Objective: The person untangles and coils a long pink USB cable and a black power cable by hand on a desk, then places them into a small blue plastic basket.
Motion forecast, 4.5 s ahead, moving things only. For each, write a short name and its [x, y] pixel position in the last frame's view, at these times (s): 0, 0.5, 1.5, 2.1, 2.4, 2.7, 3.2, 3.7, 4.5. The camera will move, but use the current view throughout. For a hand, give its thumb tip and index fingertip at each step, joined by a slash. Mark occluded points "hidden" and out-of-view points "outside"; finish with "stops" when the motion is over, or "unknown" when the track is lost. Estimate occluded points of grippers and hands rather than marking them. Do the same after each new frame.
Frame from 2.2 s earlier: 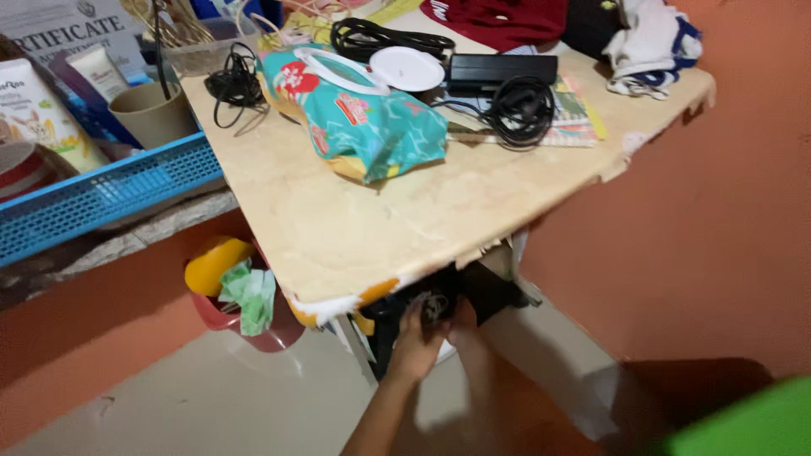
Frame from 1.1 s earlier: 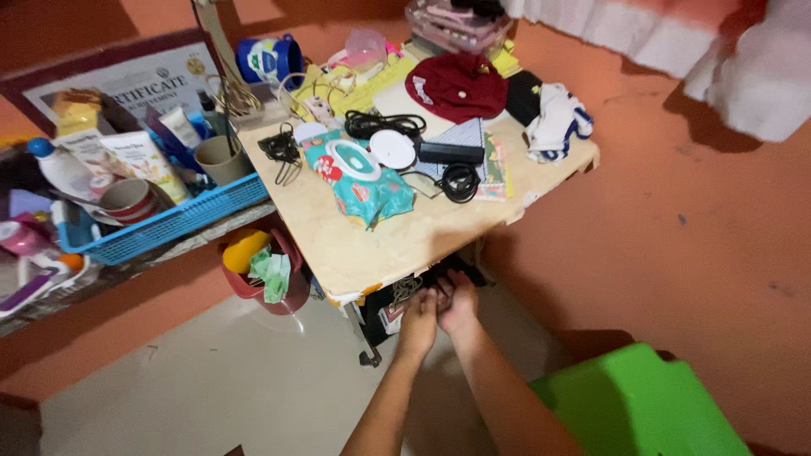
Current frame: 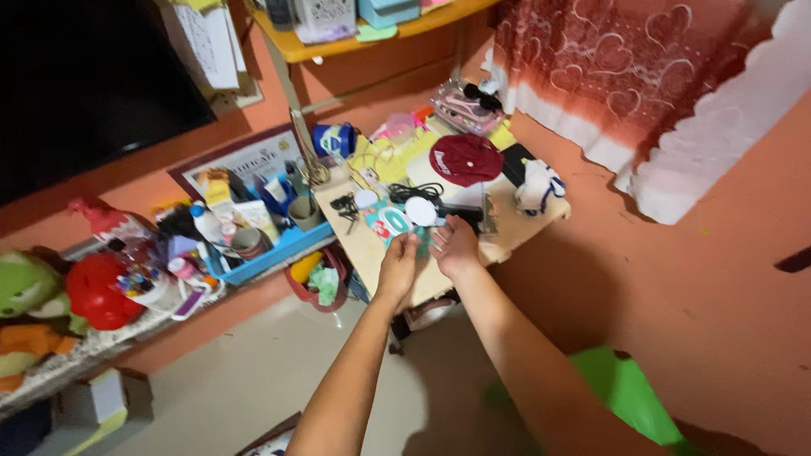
black power cable: [414, 193] [414, 193] [414, 193] [414, 193] [414, 193] [412, 192] [414, 196] [418, 159] [401, 150]
teal wet wipes pack: [392, 224] [392, 224] [405, 229] [401, 234] [405, 234] [408, 233] [411, 229] [403, 225] [403, 225]
left hand: [412, 238]/[409, 235] [383, 215]/[374, 214] [416, 212]/[387, 195] [405, 242]/[383, 218] [406, 239]/[384, 215] [414, 232]/[392, 209] [417, 227]/[394, 204] [409, 193]/[404, 194] [382, 164]/[387, 168]
right hand: [455, 218]/[446, 217] [410, 213]/[419, 195] [440, 201]/[438, 181] [447, 226]/[438, 193] [454, 221]/[439, 194] [435, 211]/[426, 192] [430, 212]/[423, 195] [423, 183]/[421, 171] [411, 161]/[402, 155]

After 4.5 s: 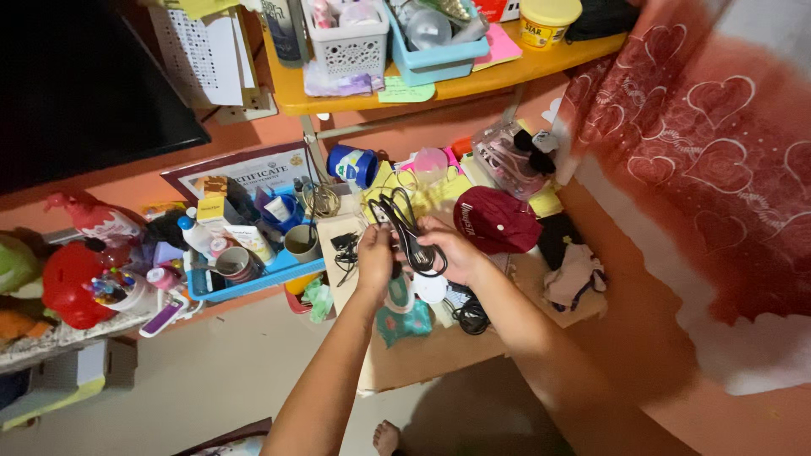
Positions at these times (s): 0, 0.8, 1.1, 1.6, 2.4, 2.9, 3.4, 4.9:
black power cable: [408, 232] [405, 220] [401, 210] [404, 206] [384, 212] [421, 216] [504, 222] [509, 218]
white cloth with blue trim: [574, 277] [574, 277] [574, 277] [574, 277] [574, 277] [574, 277] [587, 275] [539, 223]
left hand: [386, 229]/[392, 234] [349, 193]/[362, 211] [406, 197]/[398, 214] [389, 186]/[392, 192] [384, 188]/[392, 199] [418, 196]/[434, 208] [510, 209]/[517, 224] [496, 196]/[518, 215]
right hand: [420, 238]/[412, 225] [411, 199]/[407, 204] [417, 182]/[400, 195] [419, 185]/[410, 193] [391, 225]/[389, 219] [486, 209]/[481, 211] [552, 237]/[548, 236] [538, 210]/[547, 204]

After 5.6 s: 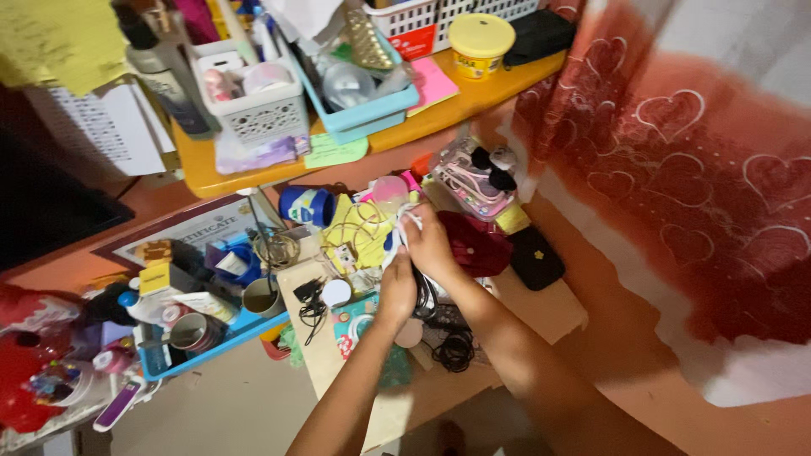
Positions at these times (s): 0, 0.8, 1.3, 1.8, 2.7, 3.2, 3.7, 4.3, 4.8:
black power cable: [422, 291] [403, 280] [377, 254] [385, 259] [386, 294] [382, 303] [380, 303] [344, 308] [306, 307]
white cloth with blue trim: [403, 232] [398, 230] [399, 241] [387, 233] [406, 296] [482, 302] [535, 306] stops
left hand: [401, 250]/[413, 255] [384, 250]/[402, 269] [369, 242]/[386, 245] [383, 240]/[391, 250] [372, 243]/[396, 257] [377, 262]/[395, 283] [366, 262]/[388, 283] [322, 274]/[350, 283] [280, 278]/[312, 282]
right hand: [407, 218]/[412, 214] [389, 215]/[398, 211] [410, 202]/[396, 203] [390, 228]/[393, 218] [380, 241]/[386, 233] [497, 252]/[510, 235] [478, 245]/[484, 235] [388, 242]/[379, 247] [331, 219]/[327, 224]

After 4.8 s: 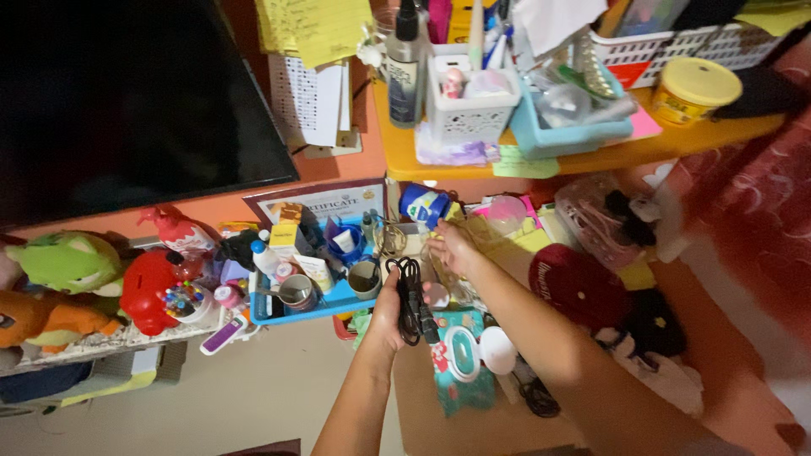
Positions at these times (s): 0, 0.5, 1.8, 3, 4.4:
black power cable: [411, 301] [389, 289] [383, 306] [398, 344] [498, 323]
small blue plastic tub: [424, 205] [427, 208] [423, 210] [424, 339] [416, 342]
left hand: [393, 268]/[422, 279] [369, 258]/[393, 265] [371, 274]/[389, 284] [398, 328]/[397, 325] [455, 343]/[451, 324]
right hand: [441, 222]/[433, 226] [439, 209]/[436, 209] [426, 247]/[426, 233] [442, 370]/[422, 358] [484, 338]/[496, 324]

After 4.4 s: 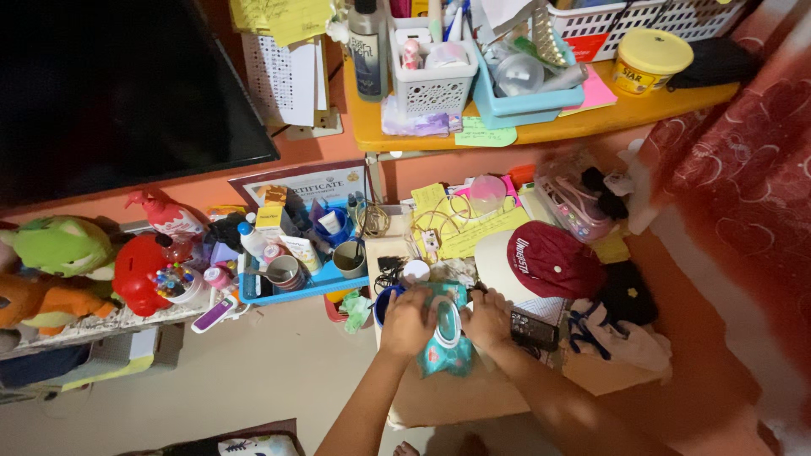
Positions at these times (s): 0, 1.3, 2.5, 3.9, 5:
teal wet wipes pack: [445, 328] [461, 294] [516, 277] [641, 286] [645, 294]
left hand: [432, 310]/[428, 293] [444, 275]/[451, 269] [504, 261]/[500, 253] [583, 264]/[569, 265] [403, 238]/[407, 234]
right hand: [463, 309]/[475, 296] [481, 243]/[484, 240] [513, 275]/[506, 257] [642, 286]/[659, 259] [432, 244]/[430, 230]

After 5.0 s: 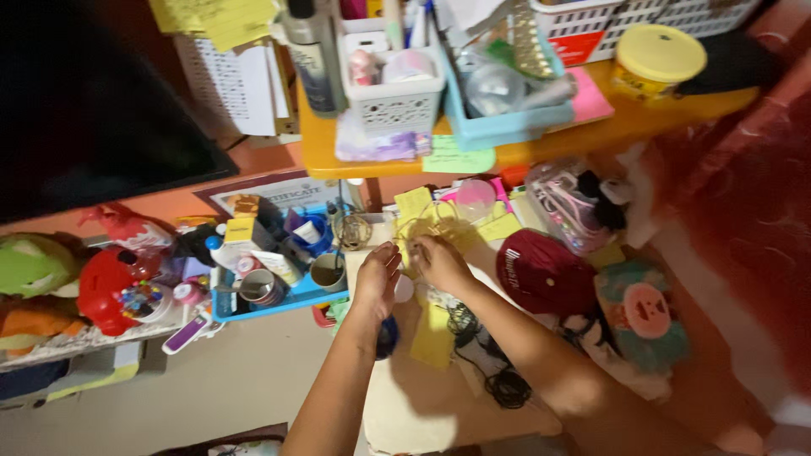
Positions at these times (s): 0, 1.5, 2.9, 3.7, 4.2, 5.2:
pink USB cable: [422, 237] [425, 229] [482, 267] [480, 252] [473, 252] [459, 302]
left hand: [388, 249]/[393, 242] [391, 256]/[390, 247] [448, 249]/[462, 236] [447, 242]/[456, 242] [420, 236]/[437, 226] [459, 300]/[471, 293]
right hand: [418, 254]/[417, 238] [445, 221]/[441, 229] [488, 232]/[487, 230] [494, 220]/[485, 222] [527, 208]/[521, 206] [476, 298]/[472, 292]

